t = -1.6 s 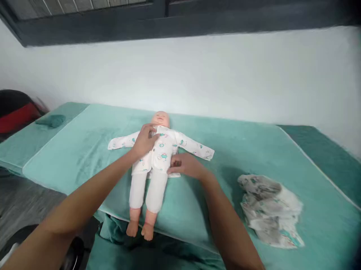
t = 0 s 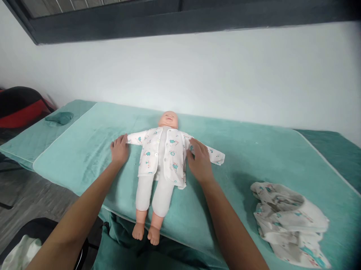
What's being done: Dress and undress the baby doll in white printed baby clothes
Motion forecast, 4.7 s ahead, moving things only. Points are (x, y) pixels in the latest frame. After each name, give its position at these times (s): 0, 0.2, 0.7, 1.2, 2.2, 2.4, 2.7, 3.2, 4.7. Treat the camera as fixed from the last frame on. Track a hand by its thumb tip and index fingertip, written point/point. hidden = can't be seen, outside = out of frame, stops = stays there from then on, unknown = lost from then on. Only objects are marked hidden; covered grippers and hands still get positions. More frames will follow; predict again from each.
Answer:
baby doll: (159, 170) (159, 170) (159, 170) (159, 170) (165, 150) (165, 147) (162, 151) stops
white printed baby shirt: (162, 154) (163, 153) (162, 152) (163, 150) (167, 137) (169, 135) (167, 136) stops
left hand: (126, 144)/(127, 135) (125, 140)/(126, 130) (124, 143)/(127, 133) (133, 143)/(139, 140) (151, 130)/(152, 129) (153, 127)/(154, 126) (152, 133)/(151, 131) (132, 138)/(130, 129) (117, 134)/(118, 130)
right hand: (189, 151)/(187, 141) (201, 152)/(199, 141) (172, 139)/(176, 142) unknown

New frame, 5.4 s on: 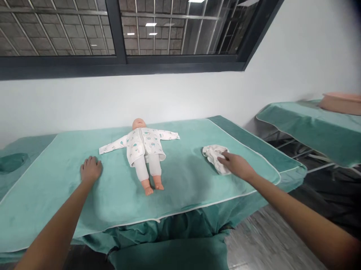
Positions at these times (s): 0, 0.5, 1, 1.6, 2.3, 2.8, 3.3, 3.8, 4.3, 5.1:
white printed baby pants: (217, 158) (152, 151) (147, 160) (146, 146) (143, 161) (150, 165) (140, 152) (132, 181) (134, 168) (141, 176)
left hand: (99, 161)/(97, 158) (144, 156)/(141, 143) (88, 138)/(85, 141) (146, 177)/(144, 156) (155, 188)/(157, 178) (142, 164)/(143, 163) (141, 158)/(139, 153) (118, 127)/(111, 127) (124, 158)/(130, 161) (139, 163)/(142, 155)
right hand: (218, 158)/(220, 162) (161, 133)/(163, 136) (173, 110)/(178, 114) (142, 102)/(145, 106) (159, 163)/(159, 166) (151, 156)/(150, 155) (145, 144)/(140, 143) (119, 129)/(133, 124) (137, 127)/(136, 132) (140, 134)/(133, 144)

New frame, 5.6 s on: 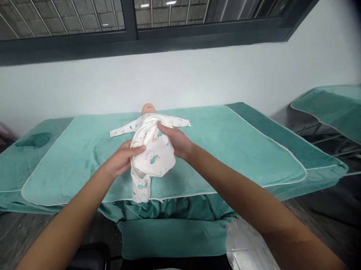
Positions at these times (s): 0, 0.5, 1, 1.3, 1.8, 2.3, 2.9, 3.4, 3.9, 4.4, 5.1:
white printed baby pants: (151, 153) (161, 180) (166, 171) (159, 162) (155, 158) (152, 162) (149, 164) (149, 164) (150, 162) (159, 162) (157, 163)
left hand: (146, 146)/(151, 140) (167, 166)/(166, 163) (173, 167)/(175, 159) (166, 152)/(166, 148) (156, 146)/(154, 143) (155, 145)/(155, 151) (154, 139)/(150, 143) (152, 139)/(150, 144) (148, 136)/(147, 142) (153, 142)/(155, 146) (154, 152)/(155, 155)
right hand: (157, 122)/(147, 126) (172, 168)/(171, 169) (178, 155)/(174, 155) (177, 143)/(176, 143) (173, 143)/(170, 138) (167, 144)/(165, 146) (158, 147)/(159, 150) (154, 149)/(158, 152) (155, 151)/(156, 152) (157, 145)/(155, 147) (154, 151)/(155, 153)

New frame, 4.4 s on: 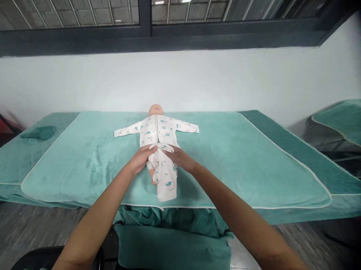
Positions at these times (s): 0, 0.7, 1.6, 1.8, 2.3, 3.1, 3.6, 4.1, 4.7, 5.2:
white printed baby pants: (164, 170) (161, 170) (158, 183) (158, 183) (158, 179) (153, 172) (153, 174) (153, 170) (153, 168) (152, 166)
left hand: (159, 148)/(161, 151) (160, 158)/(160, 161) (145, 179)/(147, 180) (148, 178)/(145, 185) (148, 183)/(149, 180) (141, 156)/(139, 153) (149, 177)/(148, 183) (141, 161)/(141, 164) (144, 172)/(144, 168) (140, 165)/(142, 166)
right hand: (163, 151)/(160, 152) (159, 156)/(160, 158) (155, 168)/(157, 170) (155, 167)/(156, 170) (157, 165)/(154, 166) (154, 173)/(158, 167) (156, 164)/(156, 164) (155, 170)/(157, 166) (158, 159)/(158, 158) (158, 162)/(158, 156)

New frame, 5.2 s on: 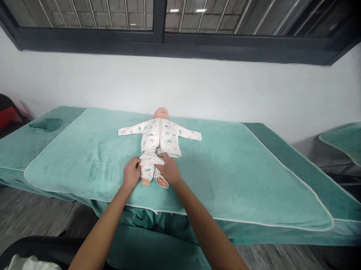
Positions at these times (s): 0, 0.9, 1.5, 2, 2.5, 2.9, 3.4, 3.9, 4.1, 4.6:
white printed baby pants: (151, 167) (154, 170) (156, 170) (156, 170) (156, 169) (156, 170) (158, 163) (160, 159) stops
left hand: (139, 165)/(141, 166) (140, 177)/(142, 167) (155, 148)/(155, 144) (125, 142)/(124, 141) (142, 156)/(144, 155) (142, 156)/(141, 157) (144, 144)/(143, 146) (149, 135)/(147, 137) (150, 143)/(152, 140) (151, 139)/(150, 138)
right hand: (158, 164)/(158, 158) (165, 172)/(164, 160) (160, 144)/(161, 146) (199, 150)/(202, 150) (169, 163)/(170, 162) (172, 167)/(175, 168) (173, 146)/(171, 143) (172, 134)/(174, 137) (173, 135)/(176, 141) (174, 133)/(179, 139)

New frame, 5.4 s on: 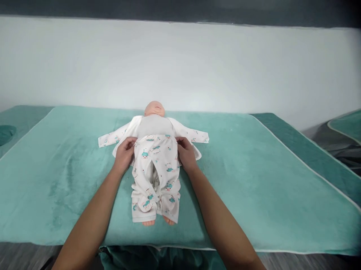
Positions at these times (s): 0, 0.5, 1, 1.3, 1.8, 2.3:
left hand: (138, 144)/(138, 141) (134, 143)/(137, 138) (133, 140)/(133, 141) (132, 132)/(132, 135) (138, 131)/(135, 134) (138, 124)/(135, 125)
right hand: (173, 143)/(174, 141) (166, 142)/(169, 141) (166, 132)/(171, 136) (163, 124)/(167, 129) (165, 132)/(168, 133) (165, 122)/(168, 125)

